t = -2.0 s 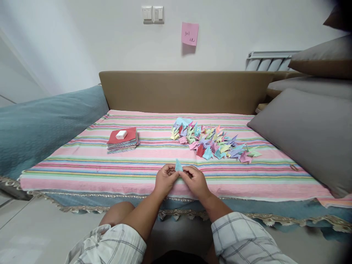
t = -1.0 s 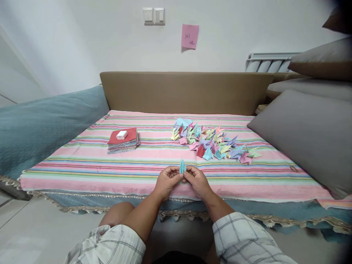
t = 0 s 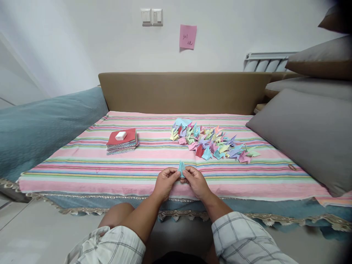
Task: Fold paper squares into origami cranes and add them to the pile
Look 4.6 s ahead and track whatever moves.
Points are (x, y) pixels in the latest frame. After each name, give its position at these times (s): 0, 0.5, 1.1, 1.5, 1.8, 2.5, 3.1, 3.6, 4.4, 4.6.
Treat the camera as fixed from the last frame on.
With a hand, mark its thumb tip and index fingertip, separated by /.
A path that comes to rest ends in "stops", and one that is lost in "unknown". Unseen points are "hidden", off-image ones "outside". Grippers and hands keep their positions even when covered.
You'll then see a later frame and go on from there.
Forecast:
light blue origami crane: (181, 169) (182, 171) (183, 170) (183, 169) (183, 170) (184, 170) (183, 171) (181, 172) (182, 178) (182, 179)
left hand: (181, 173)/(180, 172) (182, 174)/(180, 174) (181, 173)/(180, 174) (181, 172)/(179, 166) (181, 172)/(179, 169) (180, 173)/(180, 171) (181, 171)/(177, 174) (182, 173)/(180, 173) (185, 177)/(182, 180) (185, 178)/(182, 180)

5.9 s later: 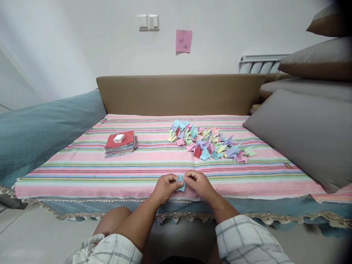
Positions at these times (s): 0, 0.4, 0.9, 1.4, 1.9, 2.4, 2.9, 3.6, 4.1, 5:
light blue origami crane: (181, 183) (181, 182) (182, 183) (178, 178) (178, 177) (178, 179) (176, 180) (178, 174) (177, 174) (180, 182)
left hand: (185, 184)/(180, 185) (186, 183)/(181, 184) (186, 183)/(179, 185) (181, 176)/(177, 180) (180, 175)/(176, 180) (180, 174)/(176, 180) (173, 167)/(177, 176) (180, 176)/(177, 179) (180, 176)/(178, 176) (183, 182)/(183, 185)
right hand: (184, 178)/(185, 181) (184, 179)/(185, 180) (184, 177)/(184, 180) (182, 177)/(182, 176) (177, 183)/(179, 181) (175, 186)/(180, 188) (175, 187)/(179, 189) (180, 178)/(183, 179) (179, 179)/(182, 180) (184, 181)/(181, 170)

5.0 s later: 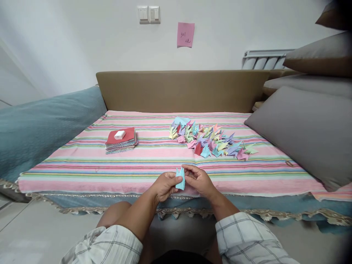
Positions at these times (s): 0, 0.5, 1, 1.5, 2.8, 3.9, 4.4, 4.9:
light blue origami crane: (180, 178) (181, 183) (180, 182) (180, 181) (178, 177) (175, 172) (180, 171) (182, 167)
left hand: (184, 178)/(183, 182) (186, 185)/(182, 187) (186, 183)/(181, 186) (185, 182)/(182, 181) (183, 177)/(180, 178) (179, 172)/(178, 171) (177, 169)/(177, 170) (181, 173)/(178, 177)
right hand: (184, 178)/(182, 167) (187, 181)/(187, 179) (186, 180)/(185, 180) (186, 177)/(184, 179) (183, 176)/(183, 175) (175, 181)/(178, 183) (178, 176)/(180, 180) (181, 174)/(181, 175)

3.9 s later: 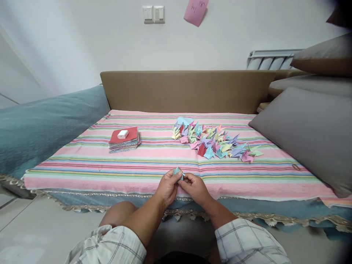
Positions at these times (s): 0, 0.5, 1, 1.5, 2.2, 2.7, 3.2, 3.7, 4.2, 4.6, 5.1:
light blue origami crane: (178, 173) (184, 172) (186, 168) (186, 169) (183, 171) (186, 172) stops
left hand: (183, 173)/(182, 172) (181, 169)/(180, 171) (185, 175)/(181, 178) (186, 174)/(182, 172) (184, 174)/(182, 177) (183, 175)/(184, 177) (183, 175)/(179, 175) (183, 172)/(183, 176) (183, 170)/(182, 179) (184, 170)/(183, 178) (185, 170)/(184, 176)
right hand: (179, 182)/(181, 184) (182, 177)/(183, 181) (185, 175)/(185, 176) (185, 174)/(185, 174) (187, 173)/(184, 174) (188, 171)/(190, 180) (187, 171)/(188, 180) (186, 171)/(183, 172) (187, 172)/(183, 173) (186, 171)/(184, 176) (186, 170)/(185, 178)

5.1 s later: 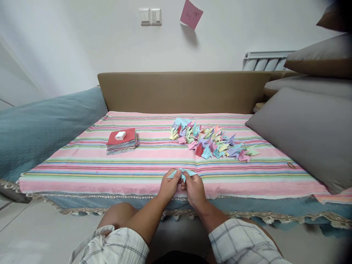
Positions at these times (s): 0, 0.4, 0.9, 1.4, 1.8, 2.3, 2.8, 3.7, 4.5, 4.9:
light blue origami crane: (182, 175) (181, 173) (181, 173) (180, 171) (181, 169) (175, 160) (165, 139) (164, 134) stops
left hand: (183, 171)/(181, 177) (179, 168)/(181, 172) (178, 167)/(181, 172) (177, 166)/(179, 169) (173, 166)/(172, 169) (167, 160)/(167, 164) (159, 138)/(161, 142) (163, 131)/(162, 137) (129, 145)/(127, 137) (127, 144)/(126, 139)
right hand: (183, 170)/(182, 178) (184, 169)/(186, 174) (185, 168)/(186, 174) (189, 166)/(189, 171) (193, 163)/(192, 169) (197, 163)/(195, 162) (199, 162)/(196, 164) (195, 161)/(191, 164) (189, 165)/(187, 168) (189, 165)/(188, 168)

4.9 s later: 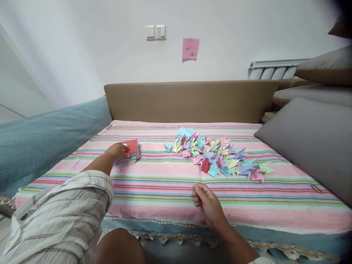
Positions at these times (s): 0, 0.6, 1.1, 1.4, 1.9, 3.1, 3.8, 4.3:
red paper square: (129, 147) (128, 146) (127, 147) (128, 146) (129, 145) (140, 139) (181, 190) (184, 194)
left hand: (129, 157)/(129, 151) (129, 152)/(125, 156) (128, 147)/(124, 150) (129, 152)/(125, 152) (129, 149)/(128, 149) (136, 139)/(137, 137) (182, 209)/(191, 202) (171, 203)/(172, 192)
right hand: (196, 186)/(194, 189) (195, 187)/(193, 190) (195, 187)/(193, 191) (194, 187)/(192, 191) (195, 188)/(193, 191) (195, 187)/(193, 190) (195, 200)/(189, 187) (202, 198)/(195, 189)

